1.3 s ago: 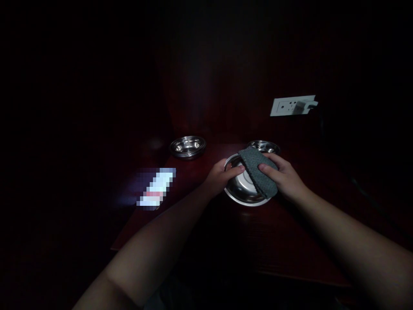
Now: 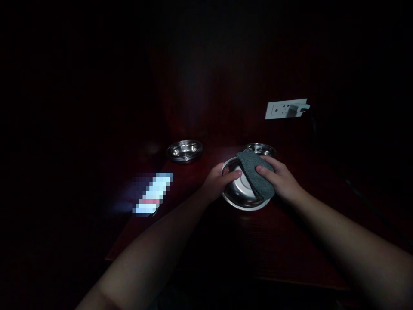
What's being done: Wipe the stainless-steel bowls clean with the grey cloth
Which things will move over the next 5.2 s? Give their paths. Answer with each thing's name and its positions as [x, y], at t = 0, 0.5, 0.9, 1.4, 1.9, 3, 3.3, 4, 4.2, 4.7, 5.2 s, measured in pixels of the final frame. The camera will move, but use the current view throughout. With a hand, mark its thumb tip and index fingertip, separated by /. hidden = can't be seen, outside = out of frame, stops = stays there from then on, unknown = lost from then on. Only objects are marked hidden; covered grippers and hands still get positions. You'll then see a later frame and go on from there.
stainless-steel bowl: [247, 183] [247, 183] [247, 183] [247, 183] [246, 182] [248, 183] [248, 184] [248, 183] [250, 179] [249, 174] [247, 175]
grey cloth: [257, 173] [258, 172] [258, 172] [259, 170] [257, 170] [258, 172] [259, 172] [260, 171] [262, 166] stops
left hand: [242, 173]/[240, 167] [242, 173]/[240, 167] [242, 173]/[240, 167] [241, 171]/[240, 166] [240, 172]/[240, 166] [243, 172]/[242, 167] [243, 172]/[241, 168] [242, 172]/[237, 168] [242, 173]/[237, 165] [250, 181]/[246, 165] [247, 178]/[240, 163]
right hand: [254, 168]/[252, 163] [255, 167]/[253, 163] [255, 166]/[252, 162] [257, 164]/[252, 162] [256, 164]/[252, 162] [254, 168]/[252, 162] [255, 167]/[253, 162] [258, 162]/[253, 161] [262, 158]/[257, 159] stops

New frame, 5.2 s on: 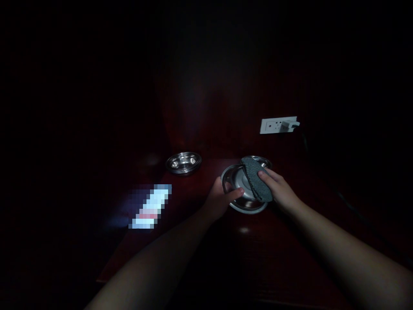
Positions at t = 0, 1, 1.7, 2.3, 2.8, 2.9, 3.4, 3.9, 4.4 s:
left hand: [245, 191]/[239, 176] [245, 190]/[239, 176] [244, 192]/[237, 177] [240, 188]/[236, 175] [240, 195]/[238, 178] [240, 195]/[238, 178] [241, 200]/[242, 177] [239, 197]/[238, 177] [239, 197]/[238, 177]
right hand: [258, 172]/[251, 169] [258, 172]/[254, 170] [257, 173]/[253, 170] [273, 166]/[259, 166] [272, 165]/[259, 167] [271, 165]/[259, 167] [266, 168]/[259, 168] [260, 172]/[257, 169] [261, 173]/[257, 169]

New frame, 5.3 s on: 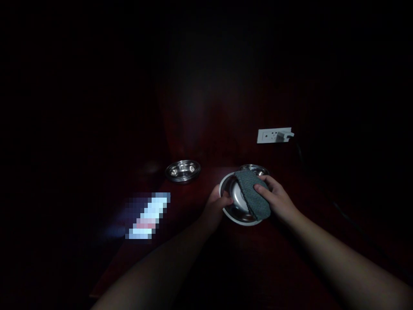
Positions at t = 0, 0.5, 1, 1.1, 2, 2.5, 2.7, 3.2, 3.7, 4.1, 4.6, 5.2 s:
stainless-steel bowl: [243, 198] [242, 200] [244, 205] [244, 207] [241, 198] stops
left hand: [233, 201]/[233, 186] [233, 199]/[234, 185] [234, 200]/[235, 187] [235, 200]/[236, 188] [240, 197]/[230, 184] [237, 194]/[229, 187] [237, 195]/[229, 187] [238, 197]/[230, 187] [241, 198]/[229, 188] [239, 196]/[228, 188] [239, 196]/[228, 189] [233, 191]/[228, 189]
right hand: [254, 186]/[254, 183] [253, 188]/[250, 180] [253, 189]/[248, 181] [252, 190]/[247, 183] [250, 188]/[249, 177] [246, 196]/[249, 174] [246, 195]/[249, 175] [250, 189]/[249, 177] stops

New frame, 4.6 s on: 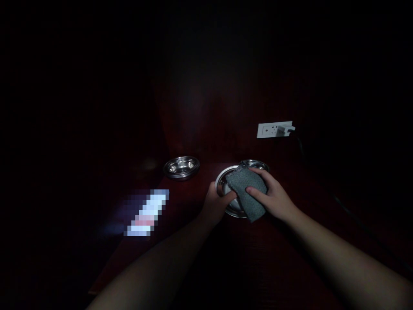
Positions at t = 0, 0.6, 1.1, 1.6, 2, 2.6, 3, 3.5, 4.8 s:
left hand: [238, 191]/[227, 184] [232, 186]/[227, 184] [235, 189]/[227, 183] [235, 188]/[227, 184] [232, 185]/[229, 185] [228, 182]/[229, 186] stops
right hand: [247, 188]/[248, 171] [247, 186]/[248, 171] [247, 188]/[248, 171] [246, 188]/[248, 171] [246, 191]/[248, 172] [246, 191]/[248, 172] [247, 189]/[249, 172] [247, 189]/[249, 173] [253, 180]/[249, 173]

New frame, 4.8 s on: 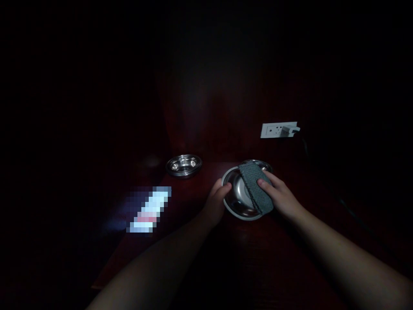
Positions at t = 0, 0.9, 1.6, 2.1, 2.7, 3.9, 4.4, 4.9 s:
left hand: [232, 184]/[235, 181] [242, 191]/[236, 181] [241, 189]/[239, 179] [246, 199]/[240, 180] [248, 198]/[239, 179] [240, 190]/[236, 180] stops

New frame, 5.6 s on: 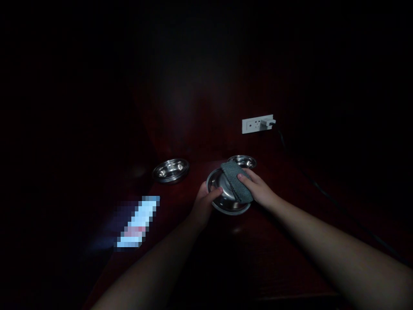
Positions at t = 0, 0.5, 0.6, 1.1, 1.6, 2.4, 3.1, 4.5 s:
left hand: [223, 188]/[220, 178] [224, 191]/[218, 179] [223, 190]/[218, 179] [223, 190]/[218, 181] [235, 203]/[210, 175] [240, 209]/[210, 173] [229, 193]/[219, 176] [231, 195]/[222, 176]
right hand: [237, 174]/[235, 173] [233, 187]/[235, 171] [234, 187]/[235, 171] [232, 187]/[235, 171] [231, 188]/[239, 167] [233, 183]/[239, 168] [236, 182]/[236, 171] [238, 176]/[239, 169]

